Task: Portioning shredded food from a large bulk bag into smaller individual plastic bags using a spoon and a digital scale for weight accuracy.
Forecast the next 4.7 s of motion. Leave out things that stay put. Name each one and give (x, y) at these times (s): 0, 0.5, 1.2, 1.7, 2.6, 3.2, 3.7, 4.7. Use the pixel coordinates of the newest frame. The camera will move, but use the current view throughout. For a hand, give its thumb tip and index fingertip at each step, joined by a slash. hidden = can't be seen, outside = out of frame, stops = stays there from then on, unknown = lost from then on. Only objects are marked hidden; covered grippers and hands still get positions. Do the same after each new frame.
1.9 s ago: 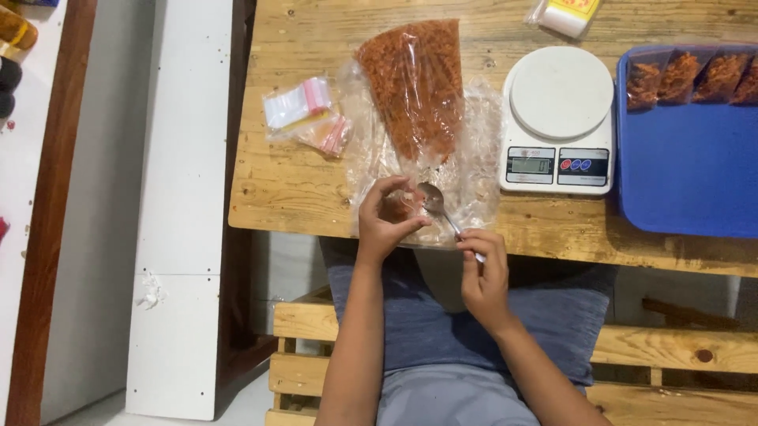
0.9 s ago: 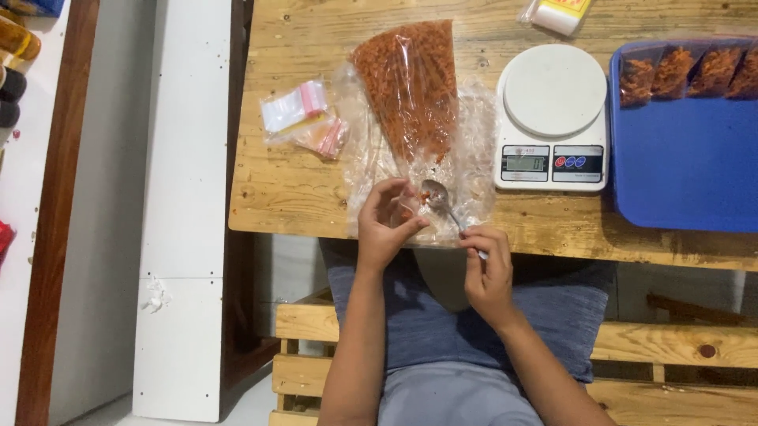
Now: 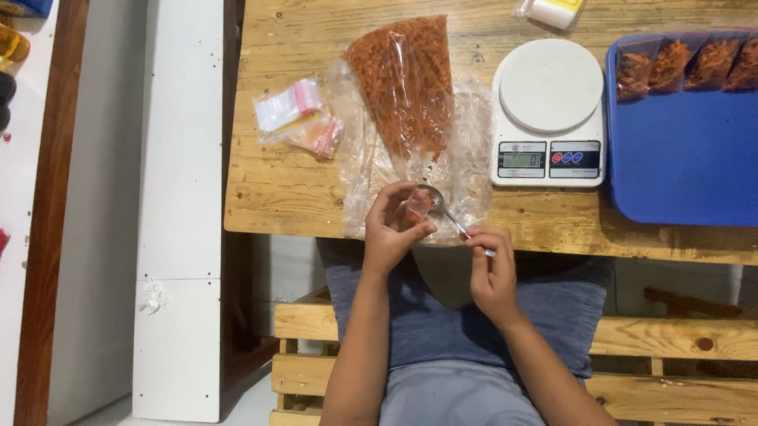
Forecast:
metal spoon: (456, 221) (469, 217) (462, 199) (438, 182) (452, 224) (466, 196) (452, 178) (453, 224)
right hand: (482, 242)/(470, 244) (500, 254)/(488, 254) (483, 221)/(472, 223) (456, 196)/(447, 199) (474, 259)/(461, 259) (488, 214)/(477, 214) (480, 196)/(471, 198) (475, 263)/(461, 259)

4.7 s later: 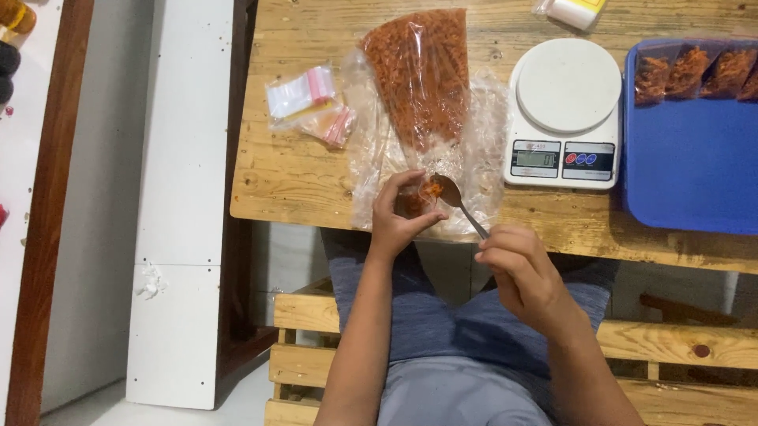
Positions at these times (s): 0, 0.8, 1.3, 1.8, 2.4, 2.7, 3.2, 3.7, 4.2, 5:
metal spoon: (470, 218) (450, 176) (471, 190) (483, 220) (458, 207) (435, 198) (463, 196) (474, 172) (474, 174) (479, 212)
left hand: (452, 217)/(424, 172) (446, 210)/(414, 168) (446, 213)/(414, 171) (449, 218)/(417, 173) (452, 215)/(426, 172) (450, 212)/(423, 170) (445, 214)/(418, 168) (447, 212)/(411, 166) stops
right hand: (490, 258)/(476, 253) (462, 196)/(453, 195) (502, 211)/(489, 215) (514, 249)/(500, 250) (480, 229)/(453, 222) (454, 210)/(430, 206) (490, 205)/(467, 197) (486, 184)/(475, 187) (502, 191)/(489, 195) (510, 244)/(498, 245)

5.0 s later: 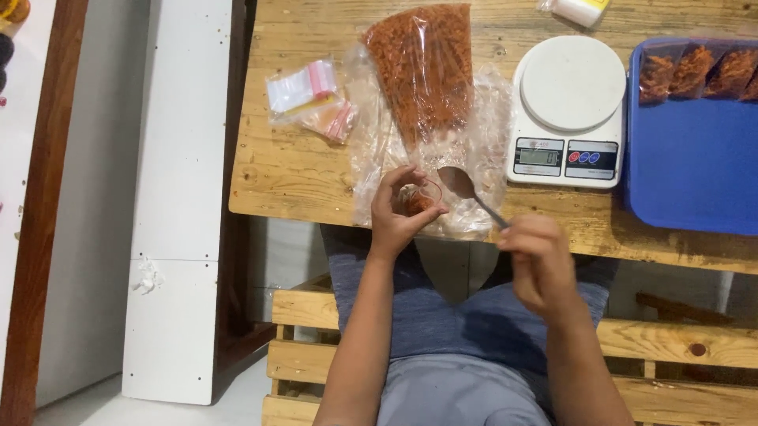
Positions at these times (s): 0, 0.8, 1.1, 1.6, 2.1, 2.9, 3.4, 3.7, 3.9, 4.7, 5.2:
metal spoon: (486, 208) (470, 171) (507, 194) (490, 207) (505, 203) (461, 160) (507, 183) (499, 203) (473, 210) (441, 165) (498, 177)
right hand: (517, 241)/(504, 242) (504, 190)/(489, 187) (552, 219)/(540, 210) (527, 234)/(510, 225) (550, 221)/(534, 210) (477, 168)/(474, 165) (540, 197)/(534, 195) (534, 217)/(524, 221) (501, 236)/(485, 239) (464, 180)/(451, 174) (534, 189)/(526, 183)

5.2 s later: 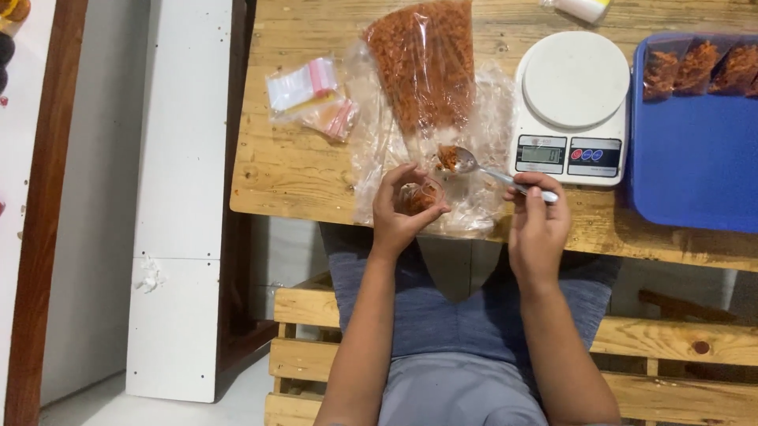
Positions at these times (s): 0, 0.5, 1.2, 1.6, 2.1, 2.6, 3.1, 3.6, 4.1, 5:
metal spoon: (499, 175) (512, 197) (464, 189) (516, 186) (466, 155) (465, 164) stops
small zip bag of shredded food: (419, 196) (418, 198) (420, 199) (395, 181) (400, 190) (447, 192) (455, 203) (485, 207) (592, 97) (586, 84)
left hand: (451, 210)/(413, 165) (451, 210)/(414, 164) (451, 213)/(415, 166) (402, 193)/(381, 160) (366, 179)/(383, 153) (460, 207)/(444, 171) (470, 219)/(452, 175) (499, 223)/(485, 181) (514, 185)/(509, 165) (503, 184)/(506, 186)
right hand: (535, 187)/(527, 181) (555, 202)/(542, 200) (480, 195)/(458, 189) (554, 197)/(532, 191) (471, 190)/(476, 167) (447, 211)/(458, 178) (469, 203)/(471, 182) (497, 206)/(499, 195) (598, 108)/(606, 103) (511, 199)/(510, 187)

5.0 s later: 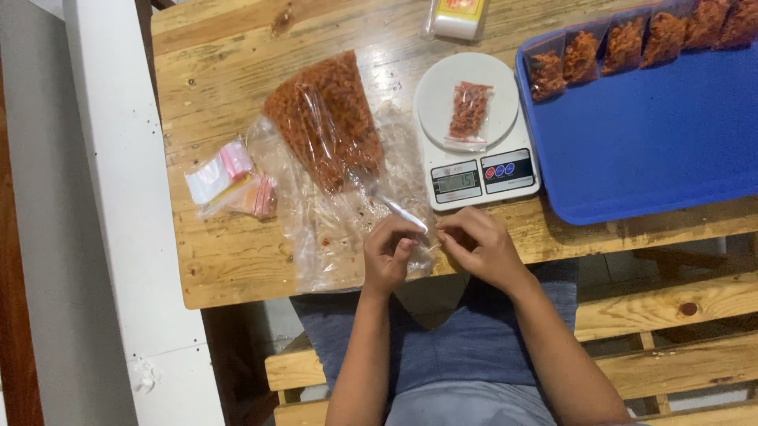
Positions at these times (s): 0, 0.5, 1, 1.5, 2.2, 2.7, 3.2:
small zip bag of shredded food: (469, 114) (469, 114) (470, 114) (557, 158) outside outside outside
left hand: (413, 235)/(426, 228) (410, 237)/(426, 231) (395, 247)/(414, 240) (551, 182)/(535, 144) (739, 92)/(755, 57) outside (541, 215)/(547, 201)
right hand: (439, 235)/(433, 225) (451, 219)/(448, 214) (468, 160)/(455, 144) (564, 143)/(557, 115) outside outside (557, 188)/(554, 176)

